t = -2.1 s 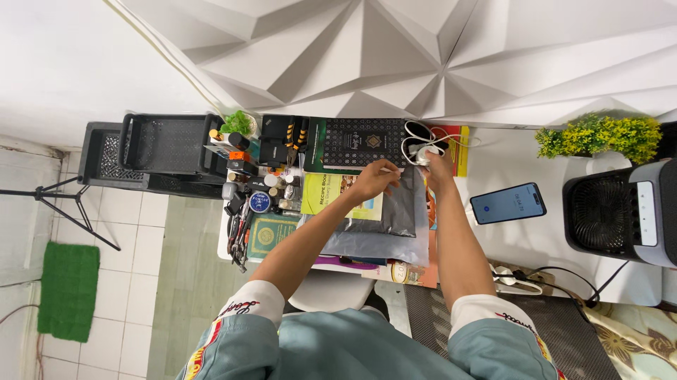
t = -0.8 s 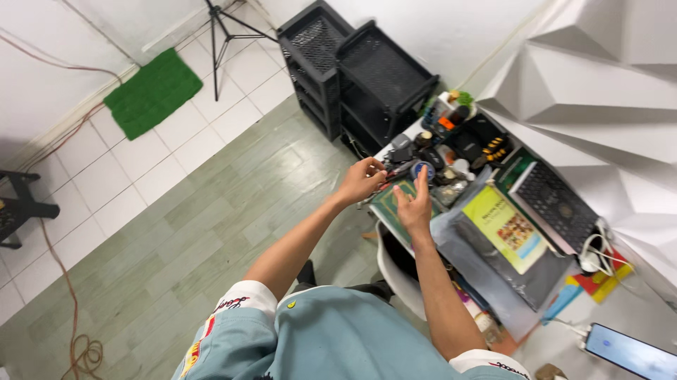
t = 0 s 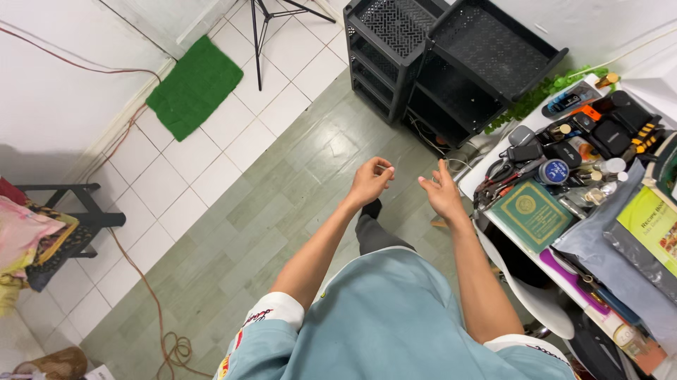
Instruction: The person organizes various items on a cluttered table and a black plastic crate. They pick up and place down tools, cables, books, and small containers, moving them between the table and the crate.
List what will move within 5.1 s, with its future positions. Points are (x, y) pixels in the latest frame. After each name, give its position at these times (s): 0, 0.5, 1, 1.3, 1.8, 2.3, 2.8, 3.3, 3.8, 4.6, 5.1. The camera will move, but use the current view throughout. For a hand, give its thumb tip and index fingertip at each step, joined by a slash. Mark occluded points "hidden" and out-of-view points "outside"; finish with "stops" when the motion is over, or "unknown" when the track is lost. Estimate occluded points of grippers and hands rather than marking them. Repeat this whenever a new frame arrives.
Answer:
cream charging cable: (426, 135) (426, 135) (426, 135) (426, 135) (426, 135) (426, 135) (427, 143) (417, 152) (426, 150) (422, 148) (408, 133)
left hand: (391, 169)/(388, 167) (389, 114)/(388, 114) (402, 109)/(402, 107) (398, 114)/(399, 111) (401, 139)/(402, 136) (409, 141)/(411, 141) (393, 138)/(397, 138) (403, 154)/(411, 145) (403, 161)/(413, 145) (409, 160)/(421, 139) (414, 162)/(416, 159)
right hand: (420, 180)/(444, 160) (406, 129)/(433, 113) (401, 139)/(426, 136) (398, 142)/(411, 140) (409, 153)/(416, 150) (422, 155)/(432, 149) (423, 149)/(430, 147) (419, 155)/(420, 156) (425, 157)/(436, 158) (422, 153)/(421, 151) (408, 136)/(407, 136)

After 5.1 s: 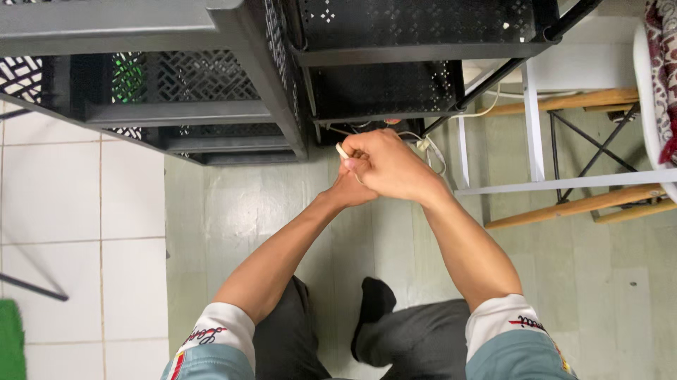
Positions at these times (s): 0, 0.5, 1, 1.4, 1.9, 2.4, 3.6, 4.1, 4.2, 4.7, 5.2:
cream charging cable: (349, 164) (306, 143) (257, 131) (338, 173) outside hidden hidden hidden hidden hidden outside
left hand: (384, 179)/(382, 171) (322, 62)/(317, 142) unknown
right hand: (349, 163)/(346, 163) (423, 105)/(435, 94) (499, 293)/(401, 310) unknown

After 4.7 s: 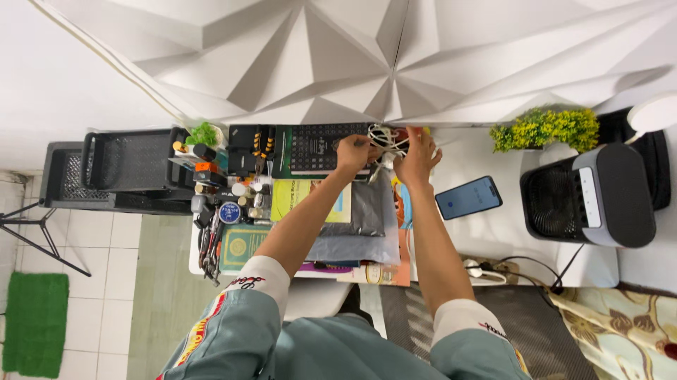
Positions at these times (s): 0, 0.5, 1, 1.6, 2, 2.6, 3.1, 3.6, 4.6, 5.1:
thin silver USB cable: hidden hidden hidden hidden hidden hidden hidden hidden (248, 196) (262, 186)
left hand: (371, 142)/(372, 141) (372, 146)/(369, 145) (347, 166)/(348, 168) (203, 253)/(209, 249) (121, 304)/(130, 298) (98, 273)/(107, 269) (97, 241)/(105, 240) (144, 245)/(148, 245) (218, 213)/(219, 208) (222, 216)/(222, 210)
right hand: (397, 159)/(407, 130) (385, 163)/(397, 138) (352, 179)/(374, 143) (231, 274)/(233, 240) (156, 306)/(162, 272) (129, 260)/(153, 239) (120, 240)/(145, 222) (176, 246)/(197, 237) (247, 202)/(251, 195) (252, 186)/(257, 178)

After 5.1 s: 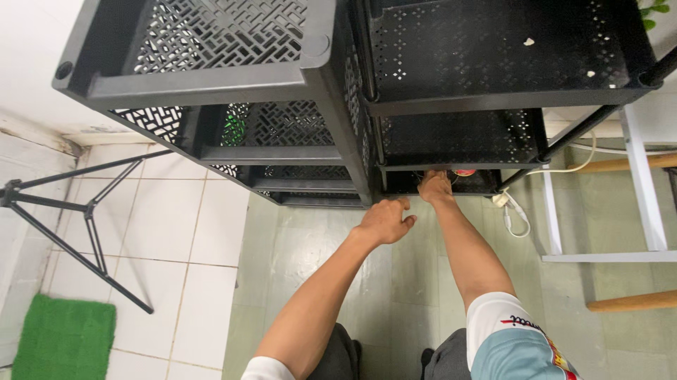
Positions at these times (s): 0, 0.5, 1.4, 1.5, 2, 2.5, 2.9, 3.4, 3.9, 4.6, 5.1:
thin silver USB cable: (444, 177) (437, 175) (477, 222) (479, 219) (485, 198) (452, 70) hidden hidden hidden hidden hidden
left hand: (413, 220)/(405, 207) (412, 226)/(399, 216) (469, 253)/(455, 183) (493, 260)/(483, 189) (431, 218)/(426, 245) (250, 14)/(284, 114) unknown
right hand: (423, 175)/(430, 162) (427, 175)/(432, 163) (496, 234)/(482, 231) (498, 228)/(489, 229) (531, 175)/(548, 176) outside unknown

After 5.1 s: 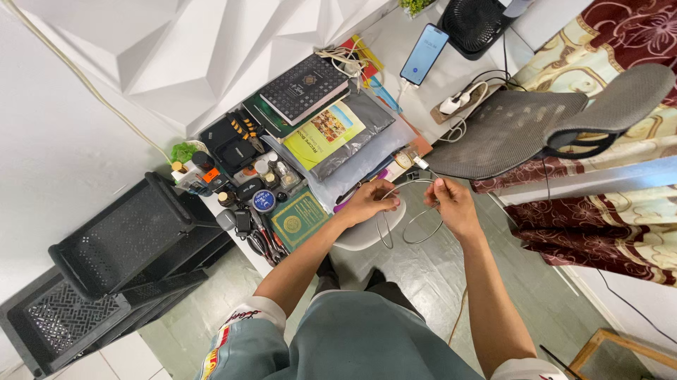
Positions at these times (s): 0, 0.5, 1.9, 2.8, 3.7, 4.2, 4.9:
thin silver USB cable: (407, 211) (385, 115) (362, 93) (362, 93) (362, 93) hidden hidden
left hand: (395, 202)/(396, 193) (360, 136)/(363, 127) (353, 106)/(335, 88) (332, 151)/(310, 146) (272, 340)/(249, 344) outside (184, 372)/(173, 362)
right hand: (438, 182)/(429, 195) (403, 82)/(401, 96) (376, 83)/(370, 82) (328, 137)/(316, 132) (276, 303)/(262, 290) (224, 320)/(215, 308) (219, 338)/(217, 320)

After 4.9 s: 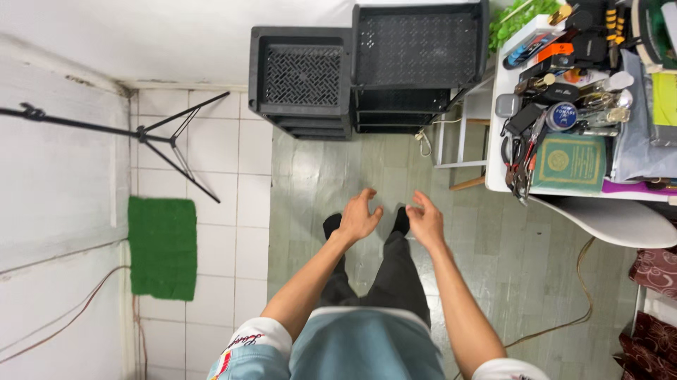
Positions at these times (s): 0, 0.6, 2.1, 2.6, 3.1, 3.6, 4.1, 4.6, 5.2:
round pink and blue gadget with black cord: hidden hidden hidden (404, 157) (388, 185) (366, 201) (378, 240) (499, 330) (611, 325)
left hand: (380, 210)/(373, 193) (382, 181)/(378, 170) (386, 164)/(383, 151) (400, 160)/(390, 155) (389, 190)/(384, 180) (363, 204)/(362, 190) (378, 227)/(386, 219) (506, 328)/(513, 309) (614, 313)/(609, 291)
right hand: (409, 209)/(416, 193) (386, 186)/(388, 174) (407, 134)/(413, 128) (400, 165)/(412, 151) (385, 197)/(395, 172) (385, 206)/(393, 193) (392, 261)/(401, 246) (505, 352)/(492, 334) (626, 345)/(618, 332)

